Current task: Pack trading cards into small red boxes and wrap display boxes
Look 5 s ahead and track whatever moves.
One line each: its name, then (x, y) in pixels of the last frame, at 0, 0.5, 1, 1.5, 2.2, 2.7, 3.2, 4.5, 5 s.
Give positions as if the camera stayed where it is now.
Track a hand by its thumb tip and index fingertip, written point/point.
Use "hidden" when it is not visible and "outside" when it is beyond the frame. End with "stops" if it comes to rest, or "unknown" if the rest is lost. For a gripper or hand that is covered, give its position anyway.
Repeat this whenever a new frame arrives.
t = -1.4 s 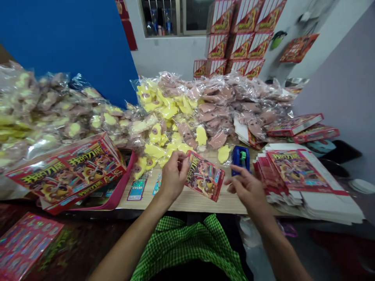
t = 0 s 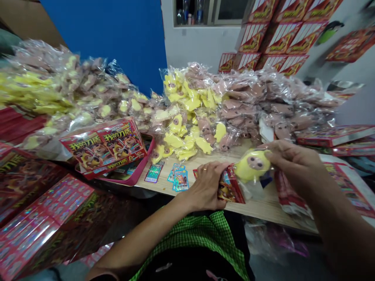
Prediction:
small red box: (229, 186) (228, 179) (235, 180) (220, 186) (220, 186) (220, 186) (222, 191) (219, 168) (221, 171)
yellow toy in clear wrapper: (252, 165) (236, 174) hidden hidden hidden hidden hidden hidden hidden
blue trading card: (182, 181) (182, 181) (182, 181) (182, 181) (179, 184) (218, 166) (248, 154) hidden hidden
left hand: (226, 200)/(229, 164) (233, 201)/(221, 155) (248, 204)/(225, 160) (152, 196)/(158, 180) (148, 184)/(153, 180) (198, 179)/(196, 169) (229, 176)/(225, 169) (208, 168)/(212, 166) (212, 168)/(213, 166)
right hand: (260, 155)/(256, 156) (246, 175)/(240, 168) unknown

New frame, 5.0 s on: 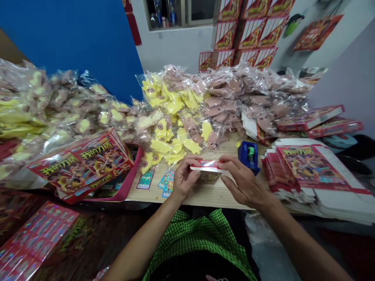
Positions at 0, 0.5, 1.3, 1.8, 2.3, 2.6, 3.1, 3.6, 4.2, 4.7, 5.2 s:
small red box: (207, 171) (210, 171) (211, 172) (207, 175) (226, 172) (226, 174) (226, 174) (224, 173) (222, 172) (238, 174) (159, 187)
left hand: (198, 169)/(199, 167) (202, 169)/(207, 167) (201, 173)/(209, 169) (200, 181)/(210, 174) (216, 173)/(222, 167) (216, 174)/(223, 168) (219, 176)/(224, 175) (218, 177)/(218, 167) (219, 179)/(226, 176) (233, 182)/(226, 179) (146, 175)/(144, 158)
right hand: (223, 173)/(217, 170) (223, 168)/(221, 174) (228, 172)/(221, 177) (228, 182)/(218, 182) (252, 166)/(252, 168) (254, 170)/(257, 174) (261, 188)/(263, 195) (227, 174)/(232, 154) (222, 177)/(231, 158) unknown

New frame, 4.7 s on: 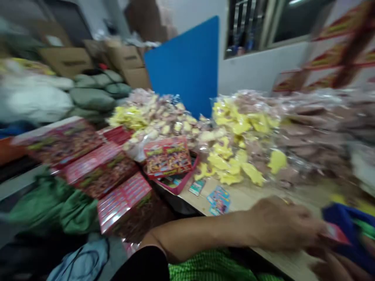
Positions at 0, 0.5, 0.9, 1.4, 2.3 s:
small red box: (331, 237) (231, 198) (138, 153) (134, 152) (142, 155)
red display box: (168, 158) (168, 158) (168, 158) (164, 157) (158, 158)
left hand: (319, 245)/(304, 234) (214, 184)/(212, 168) (129, 150)/(130, 137) (122, 148)/(121, 135) unknown

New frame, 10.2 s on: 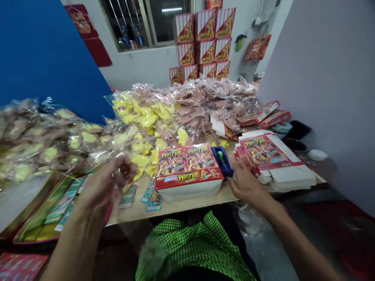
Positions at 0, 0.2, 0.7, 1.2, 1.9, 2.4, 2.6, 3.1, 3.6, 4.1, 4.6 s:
clear plastic bag: hidden (179, 179) (187, 174) (180, 181) (189, 179) (189, 189) (188, 195) (176, 211) (227, 202) (208, 202) (183, 194)
right hand: (228, 173)/(227, 153) (219, 171)/(223, 152) (200, 152)/(193, 143) (208, 146)/(201, 122) (210, 128)/(208, 123) (226, 140)/(225, 135) (210, 152)/(204, 151) (181, 159)/(178, 168) unknown

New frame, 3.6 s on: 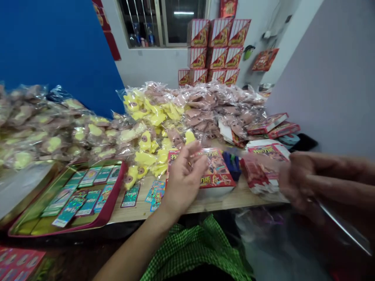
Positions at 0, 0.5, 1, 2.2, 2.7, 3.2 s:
clear plastic bag: (252, 211) (240, 209) (206, 198) (184, 231) (218, 227) (201, 228)
left hand: (205, 157)/(202, 149) (222, 157)/(224, 151) (197, 155)/(191, 141) (137, 186)/(140, 184) (187, 181)/(188, 181) (191, 181)/(198, 184)

